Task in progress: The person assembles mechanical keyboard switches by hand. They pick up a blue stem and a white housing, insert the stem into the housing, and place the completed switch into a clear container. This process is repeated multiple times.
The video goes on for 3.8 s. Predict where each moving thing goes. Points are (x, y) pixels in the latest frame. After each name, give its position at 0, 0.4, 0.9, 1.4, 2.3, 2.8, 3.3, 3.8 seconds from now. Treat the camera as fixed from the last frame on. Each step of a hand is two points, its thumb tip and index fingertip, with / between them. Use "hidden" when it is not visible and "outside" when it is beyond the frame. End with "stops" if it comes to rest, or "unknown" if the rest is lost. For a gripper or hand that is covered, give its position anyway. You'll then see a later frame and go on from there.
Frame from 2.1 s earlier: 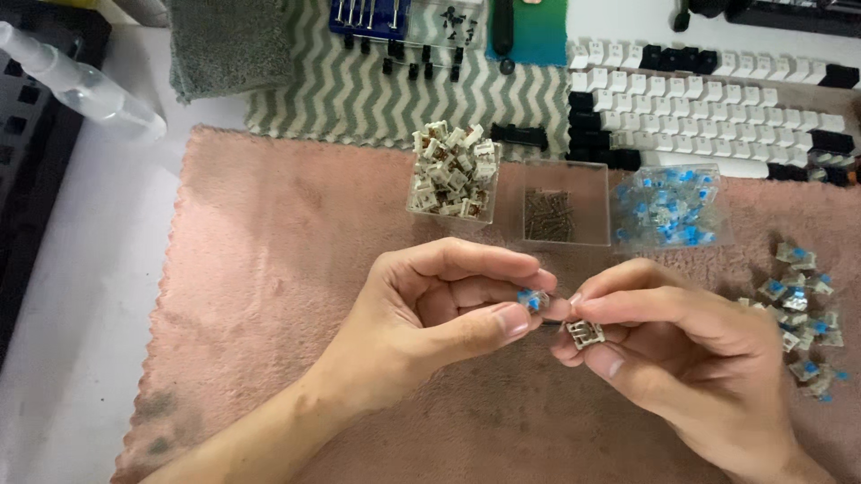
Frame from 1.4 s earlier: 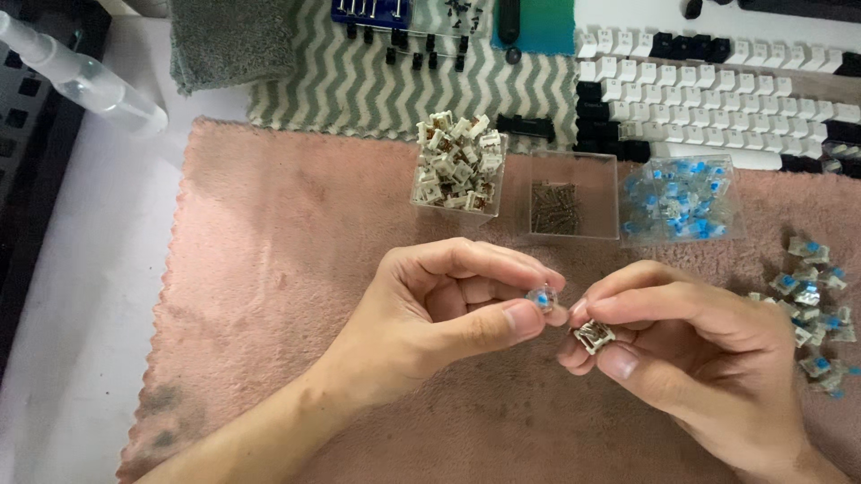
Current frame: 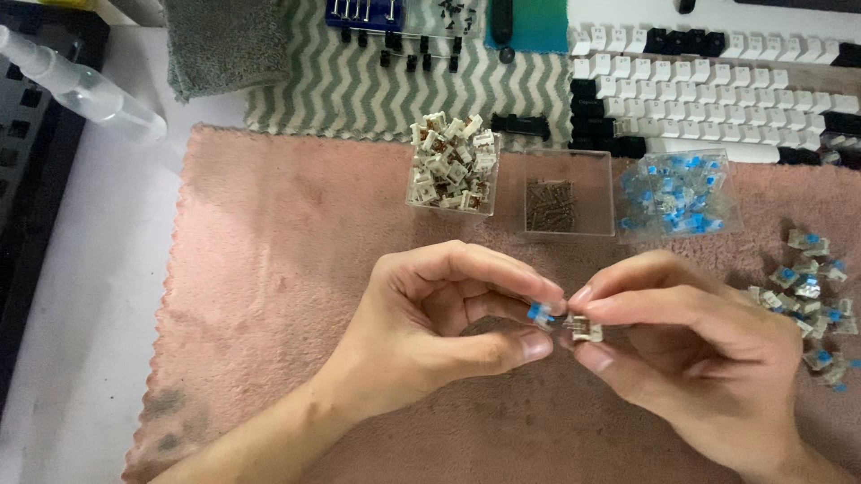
clear switch top with blue stem: (541, 313) (546, 324) (558, 323) (558, 321) (567, 341) (564, 349) (555, 352) (553, 322)
white switch bottom housing: (584, 328) (579, 330) (575, 327) (572, 324) (581, 344) (577, 351) (566, 353) (571, 320)
left hand: (537, 352)/(539, 301) (539, 358)/(540, 295) (552, 353)/(557, 337) (553, 341)/(560, 310) (550, 352)/(569, 329) (543, 352)/(562, 346) (547, 354)/(564, 342) (554, 338)/(568, 306)
right hand: (581, 352)/(589, 314) (576, 356)/(594, 305) (571, 349)/(589, 319) (580, 343)/(584, 316) (598, 360)/(613, 348) (600, 368)/(610, 359) (610, 376)/(598, 391) (598, 341)/(619, 307)

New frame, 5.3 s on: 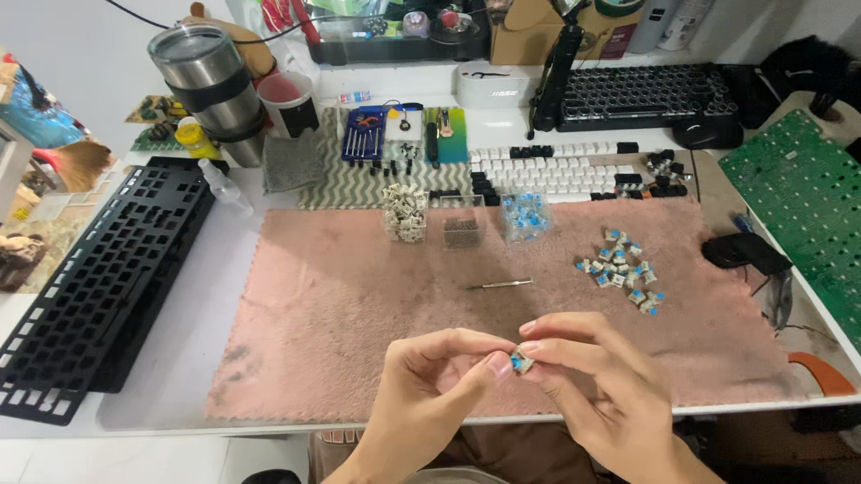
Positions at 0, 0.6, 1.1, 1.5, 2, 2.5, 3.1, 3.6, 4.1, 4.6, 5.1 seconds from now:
clear switch top with blue stem: (517, 360) (638, 293) hidden hidden hidden hidden hidden hidden hidden hidden hidden
white switch bottom housing: (525, 362) (642, 293) hidden hidden hidden hidden hidden hidden hidden hidden hidden
clear switch top with blue stem: hidden hidden hidden hidden hidden hidden (540, 213) (474, 249) (449, 263) stops
left hand: (508, 362)/(515, 359) (422, 299)/(437, 291) (435, 185)/(440, 179) (418, 218)/(423, 215) (445, 214)/(450, 212) (446, 234)/(455, 232) (495, 235)/(500, 211) (474, 257)/(475, 243) (443, 265)/(457, 258) (436, 259)/(450, 254) (440, 262)/(452, 261)
right hand: (535, 371)/(528, 350) (628, 298)/(633, 288) (566, 222)/(554, 205) (534, 214)/(523, 213) (535, 217)/(526, 213) (539, 213)/(538, 207) (547, 212)/(541, 219) (510, 262)/(501, 281) (483, 224)/(494, 230) (476, 226)/(484, 227) (480, 230)/(490, 230)

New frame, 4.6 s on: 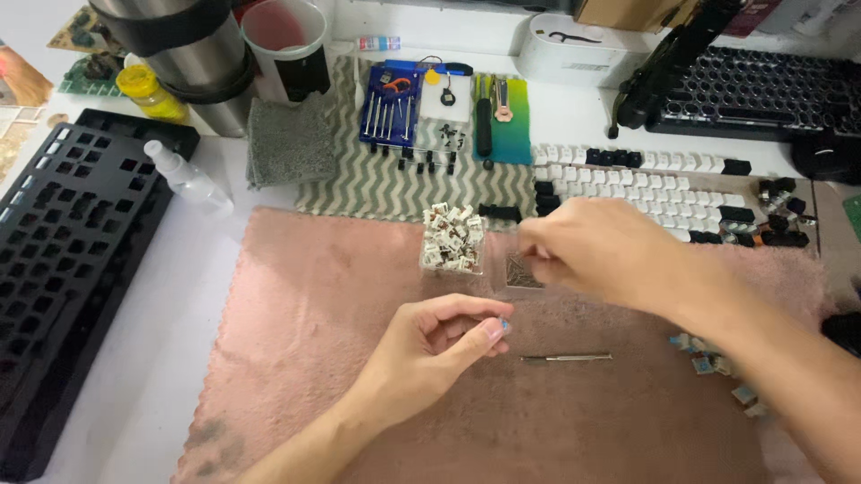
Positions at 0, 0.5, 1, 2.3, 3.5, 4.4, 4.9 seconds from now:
clear switch top with blue stem: (504, 325) (509, 330) hidden (511, 344) (502, 328) stops
white switch bottom housing: hidden hidden hidden (477, 221) (543, 383) (537, 383) (532, 384)
left hand: (498, 328)/(513, 314) (502, 332)/(514, 324) (503, 339)/(511, 332) (505, 336)/(515, 337) (493, 330)/(509, 321) stops
right hand: (541, 263)/(552, 266) (542, 266)/(557, 269) (547, 260)/(533, 256) (485, 225)/(479, 227) (583, 383)/(555, 371) (563, 400)/(550, 391) (567, 408)/(538, 386)

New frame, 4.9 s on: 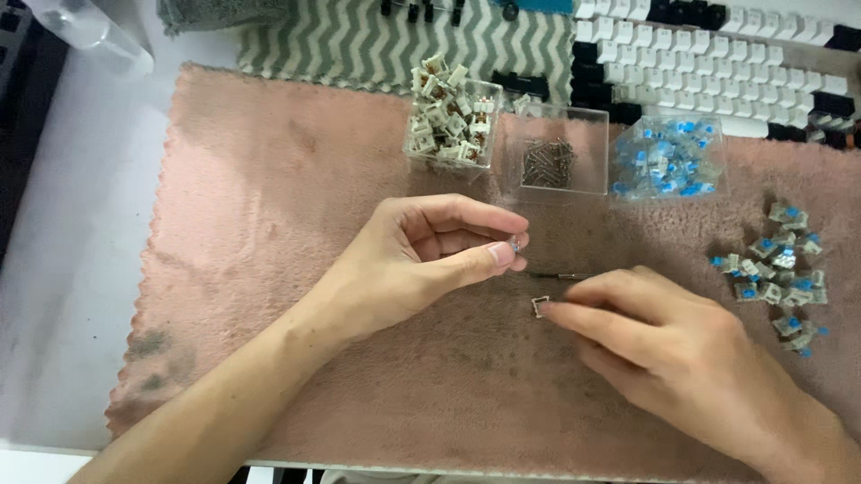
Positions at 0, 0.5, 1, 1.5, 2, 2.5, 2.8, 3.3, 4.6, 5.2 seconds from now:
clear switch top with blue stem: (515, 245) (514, 242) (543, 259) (584, 237) (551, 228) (553, 238) (555, 238) (568, 250) (576, 266) (576, 275)
white switch bottom housing: (541, 307) (546, 308) (610, 263) (645, 265) (620, 276) (629, 261) (623, 265) (620, 268) (589, 283) (582, 286)
left hand: (512, 257)/(525, 234) (510, 255)/(524, 229) (533, 268)/(552, 252) (577, 240)/(596, 230) (542, 219)/(562, 222) (547, 247)/(568, 225) (550, 262)/(562, 230) (560, 265)/(579, 243) (570, 272)/(588, 259) (575, 292)/(594, 256)
right hand: (580, 335)/(548, 310) (565, 325)/(541, 307) (600, 282)/(606, 251) (636, 296)/(647, 255) (635, 289)/(618, 251) (646, 279)/(629, 244) (635, 281)/(626, 245) (633, 295)/(632, 258) (596, 314)/(637, 275) (584, 319)/(625, 272)

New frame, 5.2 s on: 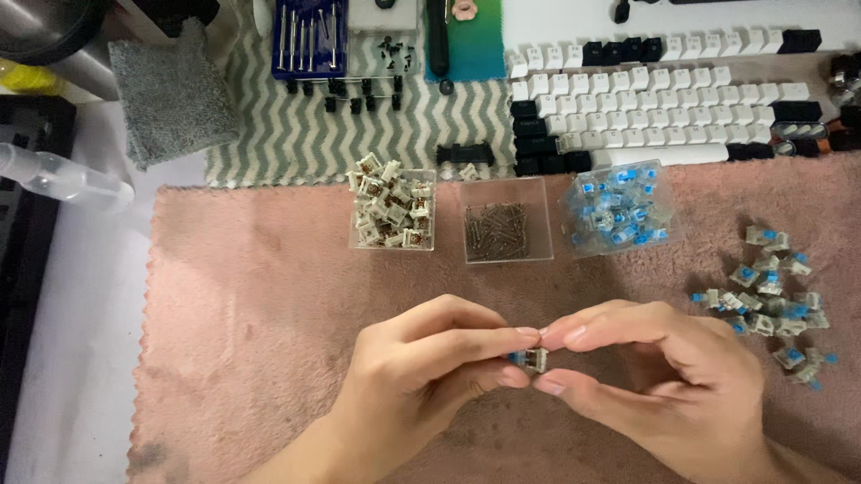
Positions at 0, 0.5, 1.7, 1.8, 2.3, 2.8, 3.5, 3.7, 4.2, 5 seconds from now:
clear switch top with blue stem: (518, 358) (525, 357) (526, 360) (529, 358) (527, 361) (523, 369) (525, 363) (527, 357) (538, 382) (745, 270)
white switch bottom housing: (535, 360) (543, 352) (540, 359) (543, 357) (539, 360) (536, 369) (538, 360) (539, 354) (545, 374) (754, 273)
left hand: (520, 374)/(531, 337) (526, 385)/(531, 338) (517, 375)/(531, 347) (522, 375)/(537, 347) (522, 376)/(532, 352) (528, 387)/(531, 359) (525, 379)/(531, 356) (523, 373)/(532, 353) (529, 394)/(527, 344) (520, 362)/(539, 350)
right hand: (548, 390)/(575, 342) (562, 369)/(556, 355) (561, 379)/(557, 366) (561, 376)/(565, 364) (564, 379)/(567, 377) (572, 384)/(570, 394) (562, 388)/(559, 380) (561, 370)/(566, 343) (555, 396)/(569, 362) (764, 273)/(756, 260)

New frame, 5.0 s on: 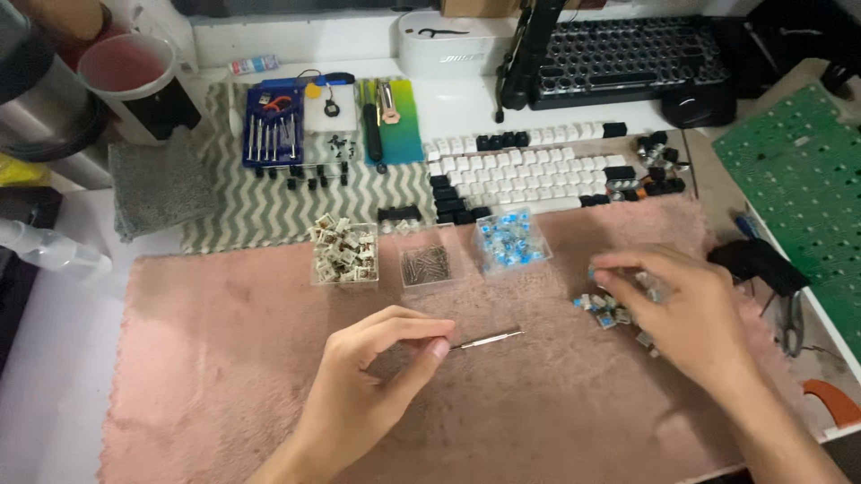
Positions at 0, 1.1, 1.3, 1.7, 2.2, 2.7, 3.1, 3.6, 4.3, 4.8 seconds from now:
clear switch top with blue stem: hidden (500, 223) (502, 225) (475, 263) (434, 319) (434, 327) (423, 335) (421, 332) (425, 319) (434, 324)
left hand: (443, 345)/(455, 335) (442, 350)/(455, 342) (437, 343)/(449, 328) (437, 342)/(454, 321) (420, 323)/(443, 310) (423, 323)/(443, 313) (419, 323)/(438, 331) (412, 318)/(436, 320) (420, 323)/(441, 315) (424, 331)/(436, 334)
right hand: (604, 274)/(598, 267) (498, 225)/(504, 219) (505, 230)/(511, 235) (452, 348)/(438, 333) (416, 208)/(388, 209) (410, 199)/(404, 191) (426, 269)/(434, 260) (429, 254)/(444, 256) (440, 325)/(411, 304) (463, 339)/(457, 285)

